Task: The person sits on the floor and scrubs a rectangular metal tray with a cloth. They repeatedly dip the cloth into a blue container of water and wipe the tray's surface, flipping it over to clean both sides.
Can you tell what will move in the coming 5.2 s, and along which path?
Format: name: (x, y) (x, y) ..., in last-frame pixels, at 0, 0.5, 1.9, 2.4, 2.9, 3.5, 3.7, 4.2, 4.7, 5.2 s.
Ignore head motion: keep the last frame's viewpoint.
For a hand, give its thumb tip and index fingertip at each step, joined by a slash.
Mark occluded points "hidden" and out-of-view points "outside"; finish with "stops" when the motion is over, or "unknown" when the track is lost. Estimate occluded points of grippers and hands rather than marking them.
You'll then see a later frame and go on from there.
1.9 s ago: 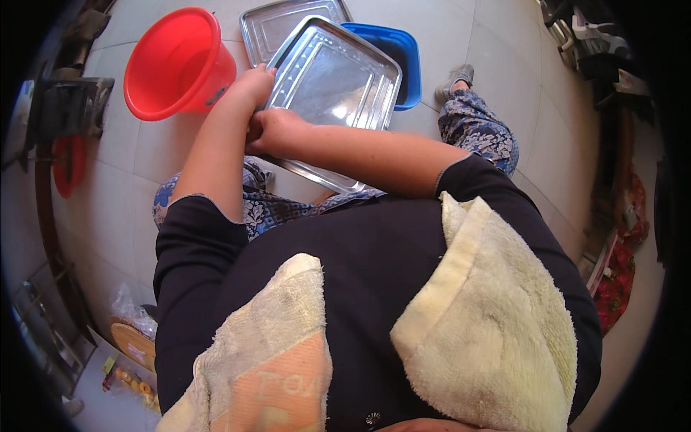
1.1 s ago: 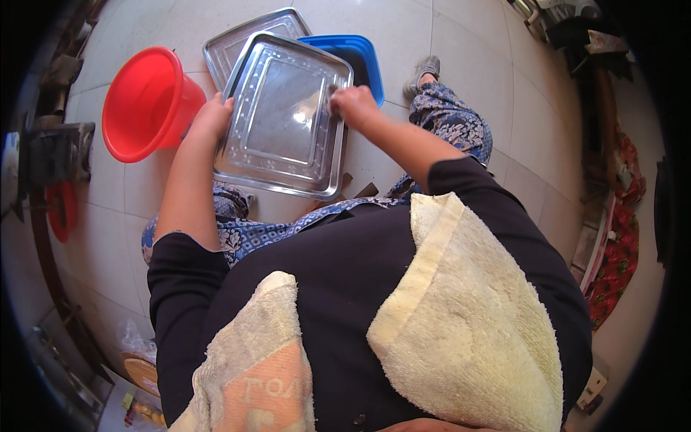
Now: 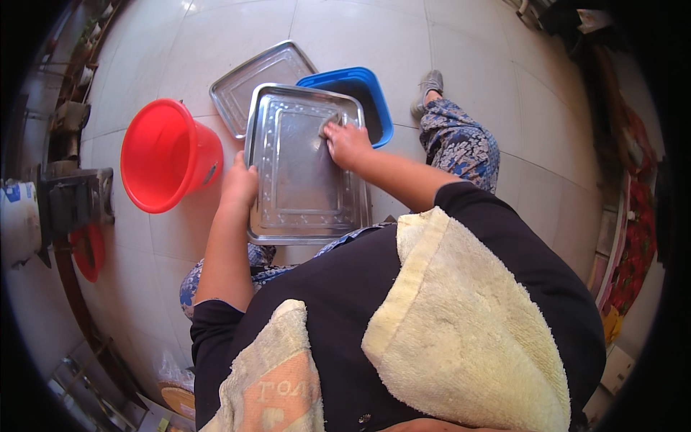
rectangular metal tray: (304, 162) (326, 149) (344, 156) (340, 150) (346, 147) (346, 147) (342, 145) stops
small gray scrubbing cloth: (326, 127) (319, 121) (320, 130) (333, 108) (311, 145) (339, 118) (358, 130) (309, 162) (284, 152) (282, 153)
left hand: (253, 165)/(243, 155) (317, 174)/(324, 176) (327, 171)/(328, 163) (324, 168)/(324, 159) (323, 170)/(322, 162) (321, 170)/(322, 162) (321, 170)/(322, 162) (320, 167)/(323, 161) stops
right hand: (332, 143)/(325, 131) (322, 133)/(318, 130) (331, 134)/(320, 134) (336, 124)/(325, 122) (321, 153)/(308, 150) (348, 131)/(338, 128) (368, 145)/(354, 144) (321, 163)/(309, 166) (298, 149)/(285, 153) (287, 157)/(285, 154)

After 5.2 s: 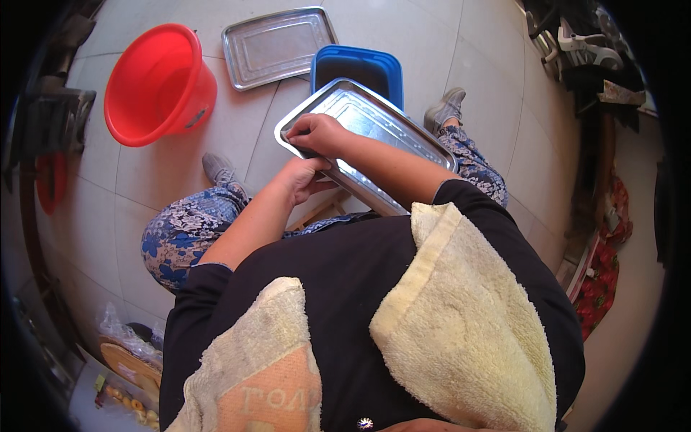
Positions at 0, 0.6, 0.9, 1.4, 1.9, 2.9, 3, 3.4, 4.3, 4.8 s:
small gray scrubbing cloth: (289, 135) (335, 97) (288, 129) (296, 139) (291, 132) (307, 129) (343, 105) (314, 113) (304, 130) (295, 134)
right hand: (293, 142)/(291, 137) (331, 101)/(328, 99) (295, 130)/(294, 126) (300, 144)/(298, 139) (300, 126)/(298, 124) (329, 128)/(316, 123) (339, 117)/(333, 111) (319, 123)/(312, 119) (324, 139)/(309, 136) (318, 145)/(299, 140)

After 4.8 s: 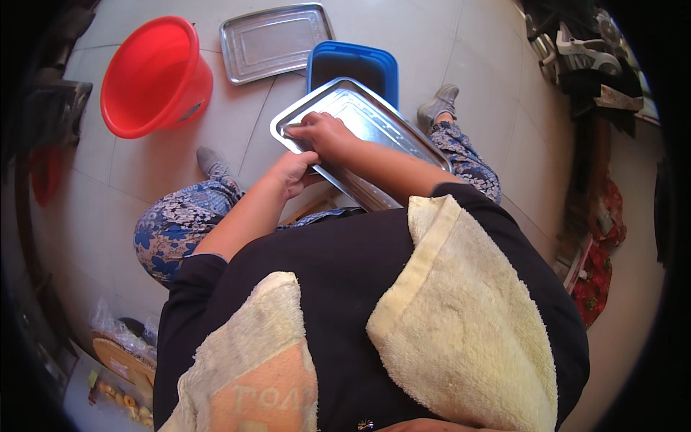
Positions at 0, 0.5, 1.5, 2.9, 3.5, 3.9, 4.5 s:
rectangular metal tray: (357, 141) (356, 144) (356, 141) (356, 140) (343, 136) (341, 132) (358, 138)
small gray scrubbing cloth: (290, 131) (354, 102) (301, 122) (297, 123) (365, 70) (344, 88) (301, 131)
left hand: (320, 158)/(324, 149) (320, 159)/(323, 148) (319, 159)/(320, 148) (318, 159)/(320, 148) (315, 161)/(317, 156) (318, 168)/(319, 163) (320, 154)/(318, 142)
right hand: (313, 142)/(294, 136) (352, 107)/(347, 105) (318, 126)/(303, 117) (313, 128)/(299, 120) (365, 70)/(361, 65) (361, 72)/(356, 72) (299, 128)/(288, 128)

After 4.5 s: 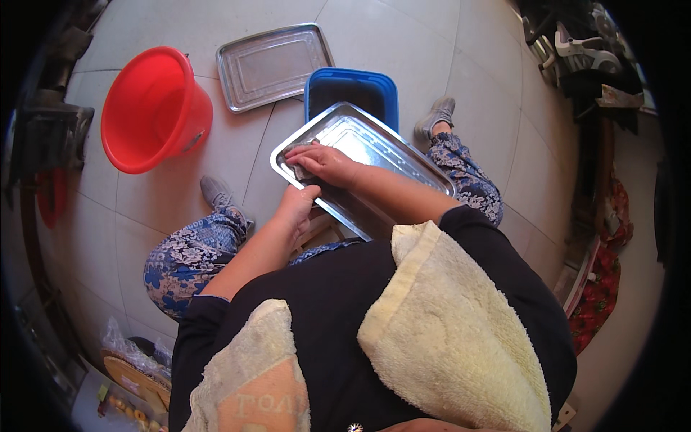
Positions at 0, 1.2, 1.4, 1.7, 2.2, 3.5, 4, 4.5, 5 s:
small gray scrubbing cloth: (302, 164) (314, 141) (287, 168) (282, 166) (290, 162) (340, 130) (315, 163) (334, 153) (335, 168)
right hand: (301, 161)/(290, 162) (317, 141)/(306, 129) (301, 178)/(280, 169) (301, 174)/(280, 164) (307, 166)/(287, 161) (340, 139)/(337, 130) (324, 167)/(315, 156) (332, 168)/(328, 162) (345, 179)/(337, 170)

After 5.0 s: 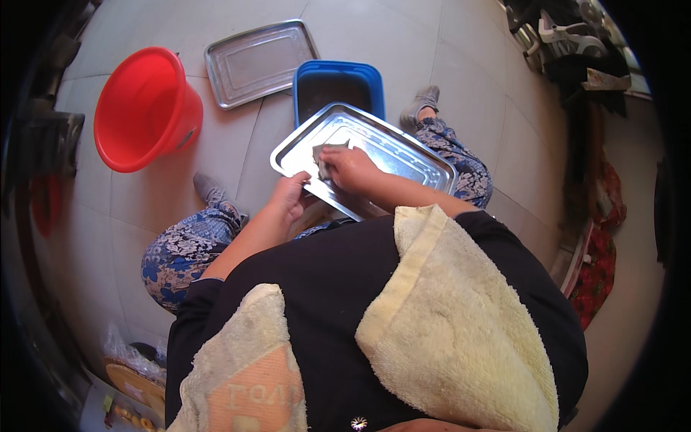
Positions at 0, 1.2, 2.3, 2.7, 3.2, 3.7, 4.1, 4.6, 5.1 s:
rectangular metal tray: (356, 163) (363, 141) (292, 170) (299, 146) (320, 128) (315, 128) (321, 132) (319, 124) (317, 111)
small gray scrubbing cloth: (326, 157) (448, 120) (301, 93) (211, 127) (292, 45) (342, 63) (294, 57) (188, 150) (220, 168)
left hand: (304, 174)/(306, 168) (282, 227)/(277, 183) (235, 204)/(246, 185) (242, 199)/(250, 179) (258, 185)/(263, 153) (250, 190)/(259, 157) (247, 197)/(255, 157) (242, 193)/(242, 142) (239, 186)/(245, 144)
right hand: (336, 167)/(328, 159) (455, 113)/(449, 110) (299, 95)/(298, 89) (218, 125)/(222, 115) (277, 59)/(281, 51) (346, 67)/(345, 60) (310, 70)/(302, 57) (219, 156)/(192, 152) (253, 190)/(223, 185)

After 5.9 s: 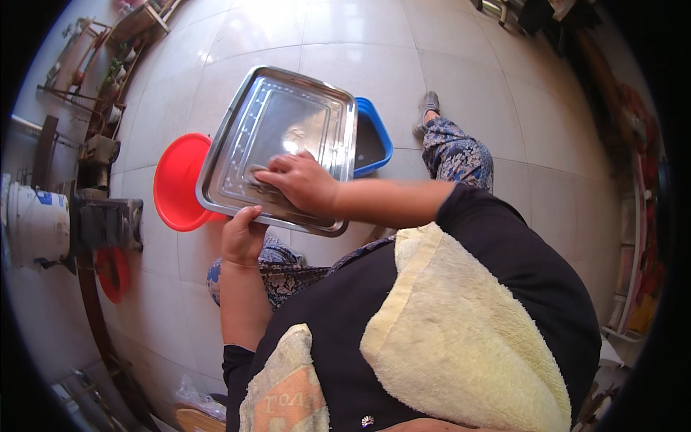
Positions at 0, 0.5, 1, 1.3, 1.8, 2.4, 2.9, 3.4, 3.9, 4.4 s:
rectangular metal tray: (281, 146) (295, 136) (306, 146) (287, 121) (296, 170) (278, 172) (275, 169) (273, 168) (275, 182) (271, 169)
small gray scrubbing cloth: (262, 176) (340, 118) (396, 123) (391, 112) (390, 160) (250, 188) (229, 184) (207, 179) (204, 167) (202, 155)
left hand: (255, 208)/(256, 189) (269, 212)/(269, 183) (297, 211)/(313, 195) (214, 190)/(208, 172) (224, 190)/(242, 182) (217, 193)/(236, 187) (218, 198)/(232, 191) (215, 196)/(226, 187) (214, 208)/(228, 201) (207, 180)/(227, 163)
right hand: (276, 182)/(262, 174) (344, 118)/(339, 116) (399, 90)/(382, 95) (385, 93)/(379, 95) (383, 142)/(381, 149) (264, 204)/(251, 178) (246, 170)/(233, 155) (222, 179)/(209, 162) (267, 150)/(269, 140) (208, 156)/(203, 156)

